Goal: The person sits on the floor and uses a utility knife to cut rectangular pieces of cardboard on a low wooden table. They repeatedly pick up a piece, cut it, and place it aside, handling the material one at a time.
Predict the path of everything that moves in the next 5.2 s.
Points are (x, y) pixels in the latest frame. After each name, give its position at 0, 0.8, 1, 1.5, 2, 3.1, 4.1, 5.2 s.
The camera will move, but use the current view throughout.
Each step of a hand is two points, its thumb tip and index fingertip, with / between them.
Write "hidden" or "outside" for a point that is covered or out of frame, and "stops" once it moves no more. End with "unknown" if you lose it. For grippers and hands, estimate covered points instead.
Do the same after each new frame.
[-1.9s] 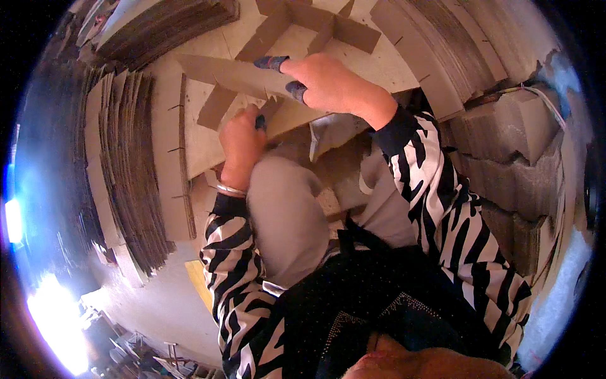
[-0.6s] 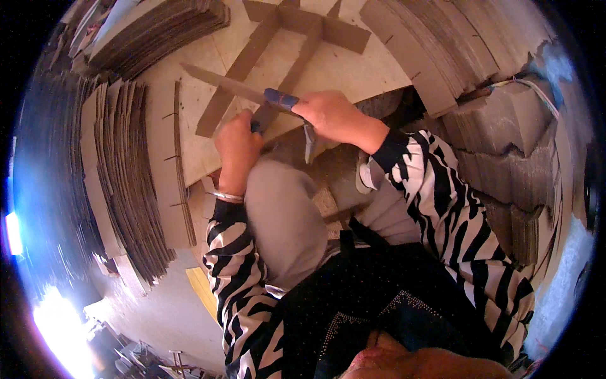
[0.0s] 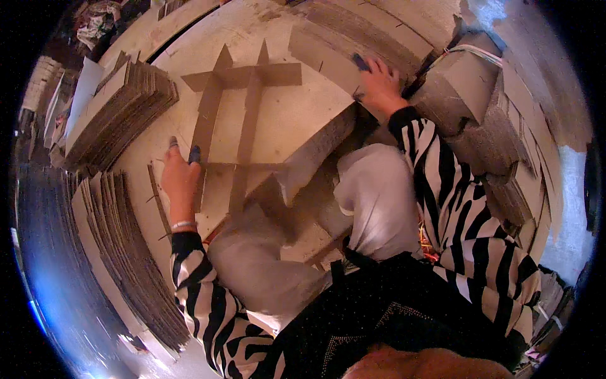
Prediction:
cardboard divider grid: (230, 123) (223, 161) (221, 166) (223, 162) (221, 162) (235, 137) hidden hidden
short slotted cardboard strip: (230, 168) (224, 202) (221, 201) (217, 195) (217, 196) hidden hidden hidden
short slotted cardboard strip: (329, 64) (224, 122) (217, 130) (207, 137) (217, 138) hidden hidden hidden
left hand: (184, 169)/(174, 161) (192, 185)/(189, 181) (192, 182)/(190, 179) (191, 173)/(187, 172) (190, 176)/(187, 174) (240, 174)/(235, 163) (130, 293)/(114, 283) (224, 269)/(200, 236)
right hand: (350, 94)/(346, 74) (268, 117)/(258, 109) (259, 121)/(251, 113) (264, 128)/(251, 119) (266, 138)/(251, 132) (253, 140)/(253, 137) (289, 95)/(289, 81) (408, 34)/(398, 21)

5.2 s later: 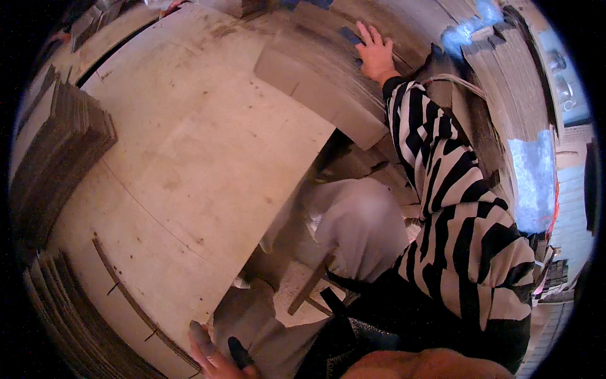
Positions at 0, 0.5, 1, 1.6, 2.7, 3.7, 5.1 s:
bundle of cardboard strips: (346, 38) (276, 20) (333, 228) (341, 116) (404, 91) (374, 93) (454, 236)
left hand: (247, 355)/(200, 328) (228, 343)/(191, 321) (233, 259)/(210, 232) (318, 140)/(282, 128) (326, 166)/(315, 144) (318, 153)/(311, 126) (124, 279)/(106, 284)
right hand: (366, 62)/(357, 48) (327, 37)/(315, 11) (280, 156)/(256, 163) (305, 90)/(294, 82) (341, 140)/(339, 121) (337, 161)/(337, 152) (264, 159)/(252, 151)

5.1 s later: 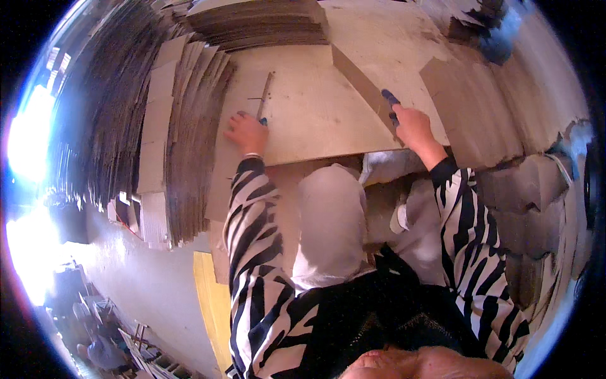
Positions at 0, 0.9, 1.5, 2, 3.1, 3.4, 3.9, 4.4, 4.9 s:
short slotted cardboard strip: (367, 93) (321, 97) (336, 116) (307, 123) (366, 108) (373, 98) (385, 82) (390, 84) (379, 83)
long slotted cardboard strip: (241, 133) (328, 147) (333, 158) (329, 159) (348, 152) (344, 135) (358, 137) (370, 117) (361, 127)
long slotted cardboard strip: hidden (244, 144) (234, 152) (268, 149) (325, 133) (330, 119) (319, 118) (330, 101) (318, 109)
short slotted cardboard strip: hidden hidden hidden hidden (437, 115) (380, 71) (334, 112) (325, 121) (320, 131)
left hand: (256, 125)/(242, 116) (321, 135)/(323, 133) (289, 132)/(278, 123) (272, 139)/(274, 133) (265, 186)/(271, 173) (307, 144)/(307, 139) (297, 135)/(294, 128) (324, 158)/(327, 144) (287, 142)/(284, 134)
right hand: (399, 122)/(395, 113) (368, 137)/(363, 129) (377, 143)/(371, 131) (363, 147)/(357, 141) (457, 145)/(458, 132) (415, 109)/(421, 101) (377, 134)/(371, 124) (372, 156)/(364, 146) (377, 165)/(366, 154)

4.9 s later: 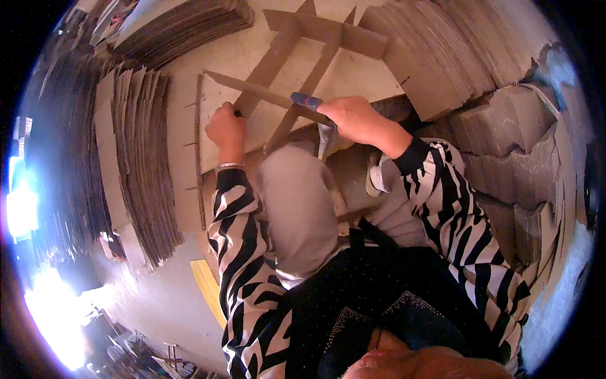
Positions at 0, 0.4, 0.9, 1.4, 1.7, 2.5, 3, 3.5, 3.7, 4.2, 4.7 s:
short slotted cardboard strip: (325, 30) (330, 29) (326, 36) (331, 25) (340, 32) (336, 34) (334, 36) (335, 38) (332, 37) (338, 27) hidden
long slotted cardboard strip: (311, 83) (310, 88) (306, 88) (312, 101) (311, 97) (308, 95) (312, 92) (312, 94) (313, 95) (314, 100) hidden
long slotted cardboard strip: (262, 74) (262, 73) (264, 68) (273, 72) (272, 71) (268, 72) (275, 66) (276, 68) (269, 77) (307, 85) (65, 114)
short slotted cardboard strip: (270, 97) (278, 100) (266, 114) (278, 111) (280, 108) (279, 112) (281, 115) (279, 118) (280, 114) hidden hidden
short slotted cardboard strip: hidden hidden (395, 52) (317, 43) (304, 45) (302, 54) (300, 60) (304, 68) (310, 71) hidden hidden
left hand: (238, 117)/(233, 110) (237, 105)/(232, 92) (256, 83)/(250, 80) (260, 87)/(257, 84) (258, 87)/(255, 83) (255, 88)/(252, 84) (267, 75)/(260, 60) (269, 76)/(266, 71) (227, 75)/(218, 69) (303, 97)/(302, 73) (93, 145)/(83, 122)
right hand: (339, 121)/(323, 111) (362, 93)/(360, 78) (415, 60)/(418, 50) (365, 67)/(356, 48) (356, 80)/(342, 62) (345, 74)/(339, 66) (351, 87)/(342, 77) (350, 93)/(340, 85) (374, 59)/(372, 53) (372, 68)/(376, 58) (445, 78)/(446, 67)

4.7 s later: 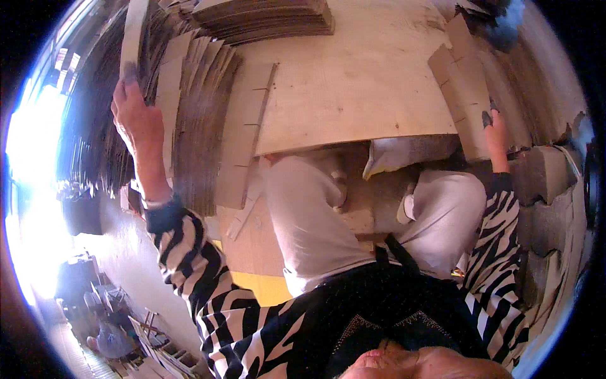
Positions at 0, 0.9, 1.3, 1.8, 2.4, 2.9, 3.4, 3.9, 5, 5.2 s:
short slotted cardboard strip: (471, 81) (373, 81) (321, 66) (367, 75) (335, 78) (350, 90) (395, 79) hidden (420, 53) (417, 52)
long slotted cardboard strip: (241, 133) (253, 129) (317, 129) (364, 122) (351, 126) (352, 135) (357, 126) (365, 102) (393, 89) (395, 89)
long slotted cardboard strip: hidden hidden (266, 110) (266, 110) (297, 108) (340, 115) (350, 104) (367, 87) (389, 63) (387, 67)
short slotted cardboard strip: hidden hidden hidden hidden hidden hidden (462, 99) (408, 48) (357, 85) (356, 88)
left hand: (153, 98)/(149, 72) (270, 115)/(263, 110) (312, 114)/(311, 119) (316, 99)/(307, 96) (279, 105)/(281, 101) (308, 104)/(310, 96) (280, 158)/(274, 142) (316, 111)/(315, 107) (347, 123)/(349, 115) (350, 123)/(352, 114)
right hand: (491, 122)/(493, 111) (412, 114)/(408, 105) (378, 109)/(372, 102) (409, 112)/(400, 100) (388, 115)/(381, 109) (394, 115)/(388, 110) (476, 119)/(482, 97) (451, 86)/(454, 77) (394, 112)/(385, 99) (404, 115)/(396, 105)

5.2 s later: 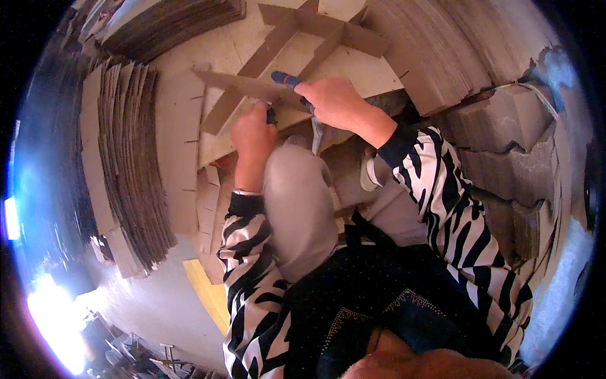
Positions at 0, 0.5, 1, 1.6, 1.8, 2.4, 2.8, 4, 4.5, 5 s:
short slotted cardboard strip: (322, 27) (319, 22) (325, 24) (315, 42) (318, 35) (311, 42) (329, 41) hidden hidden hidden
long slotted cardboard strip: (301, 74) (299, 79) (311, 76) (297, 98) (294, 108) (287, 112) (305, 103) hidden hidden hidden
long slotted cardboard strip: (251, 70) (256, 66) (277, 62) (266, 72) (267, 76) (258, 80) (272, 71) (49, 141) hidden hidden
short slotted cardboard strip: (256, 89) (258, 85) (269, 93) (265, 124) (268, 122) (262, 124) (273, 117) hidden hidden hidden
short slotted cardboard strip: hidden hidden hidden (368, 26) (298, 56) (287, 65) (298, 70) hidden hidden hidden
short slotted cardboard strip: hidden hidden hidden hidden hidden hidden hidden (408, 40) (324, 41) (302, 56)
long slotted cardboard strip: hidden hidden hidden hidden hidden (183, 141) (183, 141) (183, 141) (183, 141) (221, 159)
left hand: (264, 123)/(263, 114) (270, 121)/(271, 113) (262, 114)/(262, 99) (234, 98)/(230, 93) (243, 91)/(240, 87) (240, 94)/(238, 91) (246, 93)/(243, 88) (83, 174)/(72, 146) (156, 139)/(145, 125) (250, 167)/(242, 153)
right hand: (314, 99)/(303, 91) (304, 100)/(298, 96) (328, 116)/(322, 107) (395, 54)/(394, 43) (339, 64)/(334, 49) (345, 74)/(333, 63) (345, 98)/(334, 87) (430, 76)/(433, 66) (367, 63)/(367, 51) (352, 88)/(342, 77)

